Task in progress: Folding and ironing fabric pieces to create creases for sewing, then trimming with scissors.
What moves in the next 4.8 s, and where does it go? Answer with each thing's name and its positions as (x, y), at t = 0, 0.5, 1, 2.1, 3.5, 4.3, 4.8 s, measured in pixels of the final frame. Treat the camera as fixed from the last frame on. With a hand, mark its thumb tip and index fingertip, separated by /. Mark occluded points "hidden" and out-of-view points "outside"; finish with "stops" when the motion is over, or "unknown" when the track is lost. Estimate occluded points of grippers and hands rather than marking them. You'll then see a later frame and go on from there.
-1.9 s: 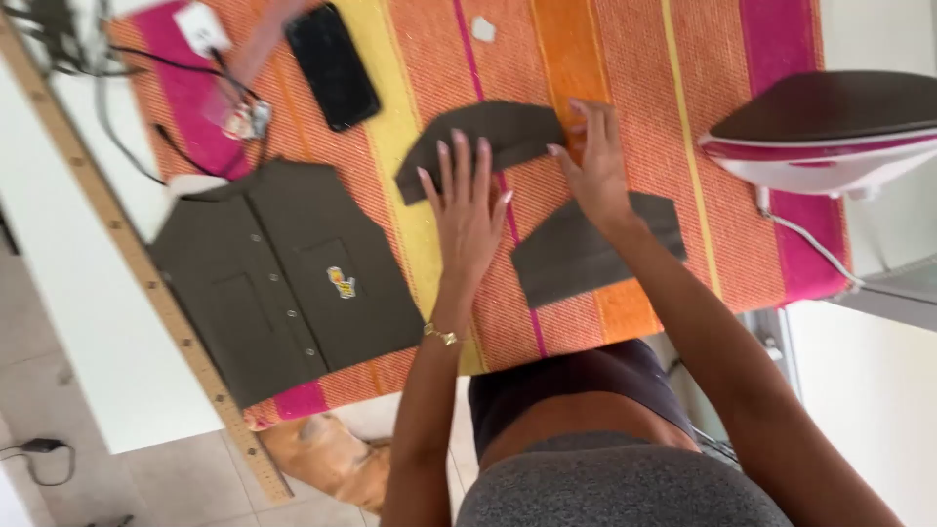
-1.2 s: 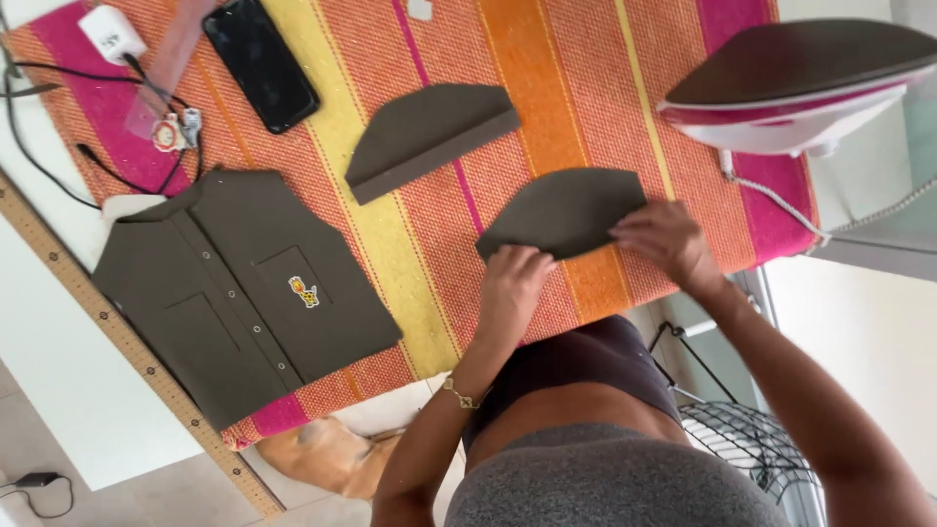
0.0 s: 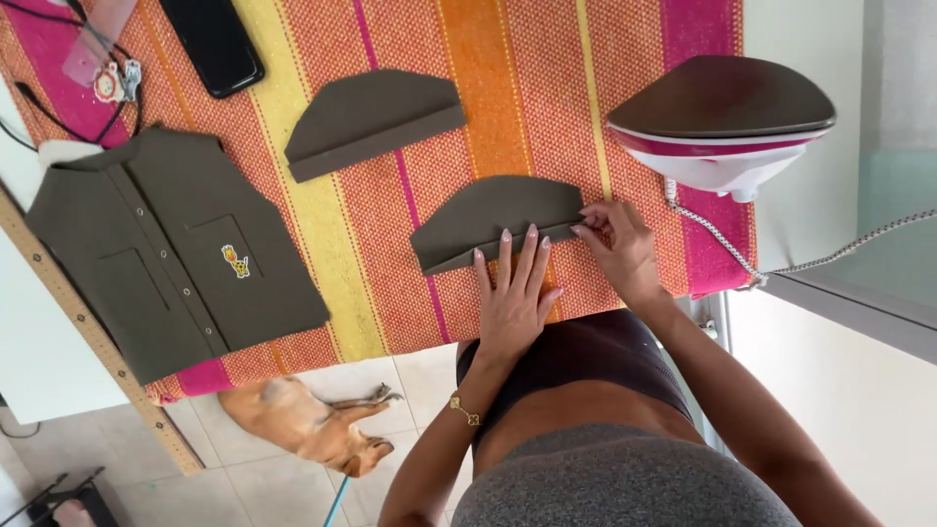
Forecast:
olive fabric sleeve piece: (498, 220) (501, 219) (498, 225) (498, 239) (485, 224) (483, 227) (472, 226)
left hand: (563, 288)/(549, 239) (565, 288)/(551, 239) (537, 277)/(537, 243) (341, 83)/(287, 58) (312, 111)/(291, 107) (387, 191)/(390, 152) (391, 195)/(393, 170)
right hand: (576, 230)/(586, 214) (576, 228)/(587, 213) (553, 227)/(553, 205) (485, 185)/(485, 151) (508, 181)/(511, 140) (429, 192)/(434, 174) (431, 196)/(444, 193)

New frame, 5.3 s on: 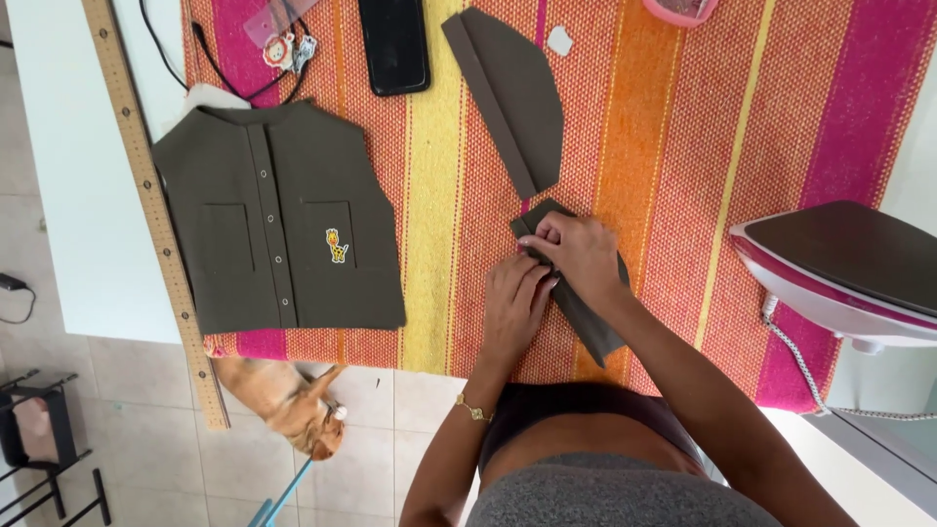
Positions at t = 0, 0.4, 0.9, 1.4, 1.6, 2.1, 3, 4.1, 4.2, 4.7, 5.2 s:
left hand: (555, 280)/(550, 268) (562, 284)/(551, 261) (562, 283)/(547, 251) (568, 272)/(555, 227) (568, 272)/(555, 228) (570, 272)/(557, 230) (570, 271)/(558, 227) (552, 248)/(550, 233) (557, 257)/(552, 235) (571, 299)/(582, 283) (582, 333)/(602, 311)
right hand: (527, 239)/(549, 239) (531, 237)/(548, 238) (544, 225)/(564, 202) (560, 211)/(579, 205) (553, 209)/(571, 192) (546, 182)/(525, 183) (538, 202)/(524, 185) stops

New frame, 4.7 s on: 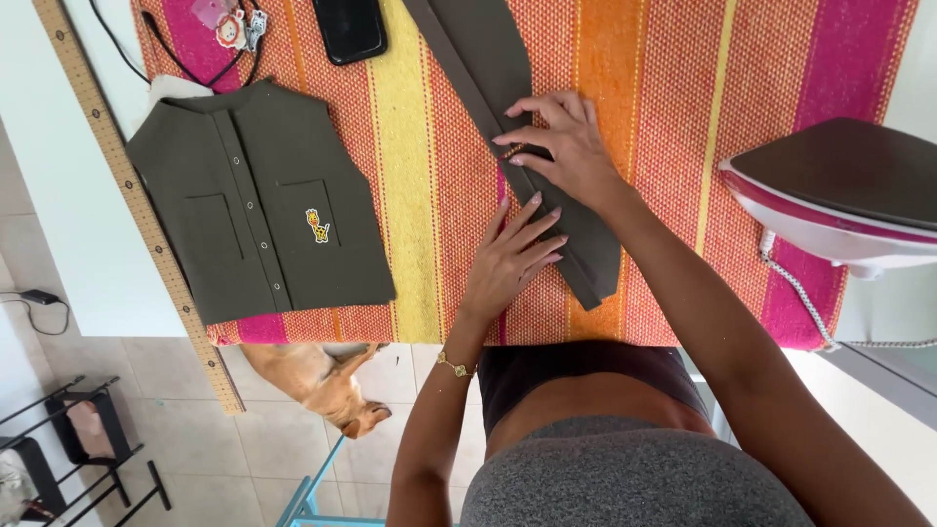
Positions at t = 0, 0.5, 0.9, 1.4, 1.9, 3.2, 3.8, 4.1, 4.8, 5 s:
white and pink iron: (837, 195) (837, 195) (837, 195) (837, 195) (837, 195) (837, 195) (837, 195) (837, 195) (654, 350) (639, 359)
left hand: (558, 255)/(567, 236) (574, 288)/(590, 263) (578, 287)/(586, 268) (587, 272)/(560, 212) (584, 276)/(536, 184) (582, 280)/(537, 186) (576, 266)/(536, 186) (570, 266)/(533, 188) stops
right hand: (514, 162)/(498, 140) (513, 160)/(499, 137) (513, 160)/(501, 137) (514, 160)/(501, 139) (551, 151)/(564, 109) (579, 248)/(585, 240) (592, 327)/(588, 314) (772, 290)/(873, 283) (638, 368)/(676, 347) (614, 373)/(651, 367)

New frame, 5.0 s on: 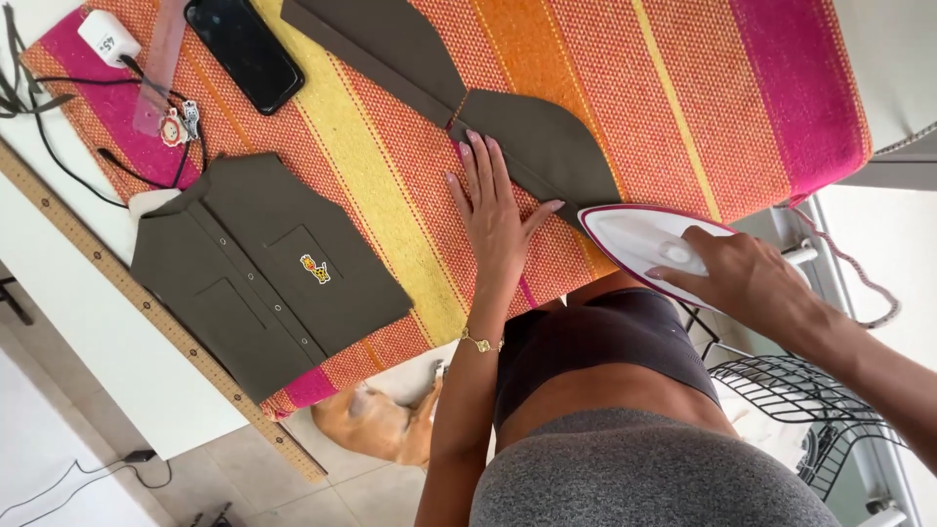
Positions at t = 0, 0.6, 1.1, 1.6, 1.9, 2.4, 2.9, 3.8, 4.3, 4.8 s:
olive fabric sleeve piece: (542, 152) (543, 146) (536, 120) stops
white and pink iron: (676, 256) (643, 241) (578, 210) (547, 186) (547, 185) stops
left hand: (568, 201)/(490, 142) (516, 167)/(495, 138) (453, 173)/(460, 121) (413, 171)/(405, 142) (422, 154)/(432, 119) (424, 115)/(450, 97) (427, 118)/(450, 99) (426, 123)/(434, 87) (413, 63)/(336, 20) (403, 78)/(339, 40)
right hand: (656, 280)/(693, 259) (614, 257)/(649, 241) (541, 215)/(583, 198) (511, 185)/(552, 165) (504, 186)/(547, 163) (505, 187)/(547, 175) (507, 193)/(548, 184) (503, 187)/(545, 176) (504, 187)/(549, 177) (509, 178)/(551, 167)

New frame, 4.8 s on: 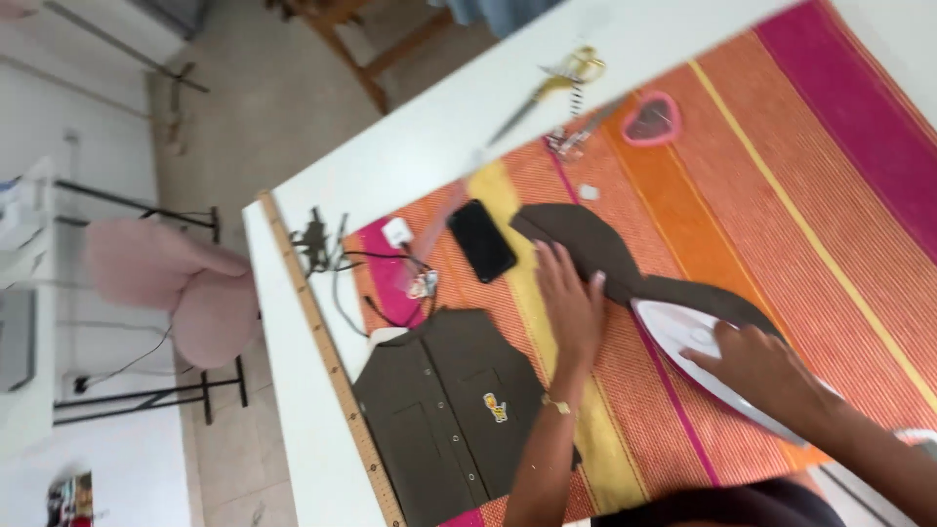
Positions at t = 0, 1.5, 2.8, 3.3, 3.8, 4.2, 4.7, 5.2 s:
left hand: (600, 272)/(558, 246) (617, 324)/(589, 294) (619, 328)/(590, 297) (623, 329)/(593, 296) (508, 339)/(547, 347) (493, 343)/(510, 395) (481, 346)/(499, 351) (480, 351)/(506, 401)
right hand: (684, 356)/(725, 351) (682, 349)/(718, 336) (689, 358)/(728, 349) (688, 356)/(729, 342) (689, 363)/(737, 352) stops

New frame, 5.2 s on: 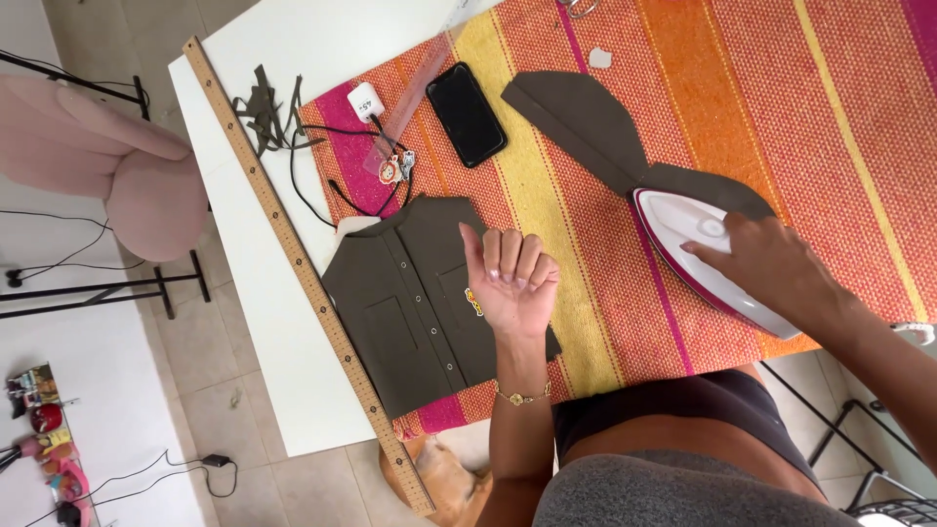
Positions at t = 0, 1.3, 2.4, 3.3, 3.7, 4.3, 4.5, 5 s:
olive fabric sleeve piece: (710, 193) (710, 193) (710, 193) (698, 210) (702, 214) (715, 227) stops
white and pink iron: (713, 256) (706, 254) (705, 251) (774, 300) (777, 311) (931, 186) outside outside
left hand: (465, 225)/(494, 279) (639, 275)/(617, 218) (539, 448)/(596, 429) (638, 235)/(654, 196) (642, 235)/(655, 194) (611, 223)/(614, 204) (636, 240)/(660, 223) (671, 257)/(691, 247)
right hand: (686, 251)/(735, 242) (678, 250)/(727, 241) (677, 248)/(718, 236) (740, 308)/(780, 299) (744, 321)/(784, 309) unknown

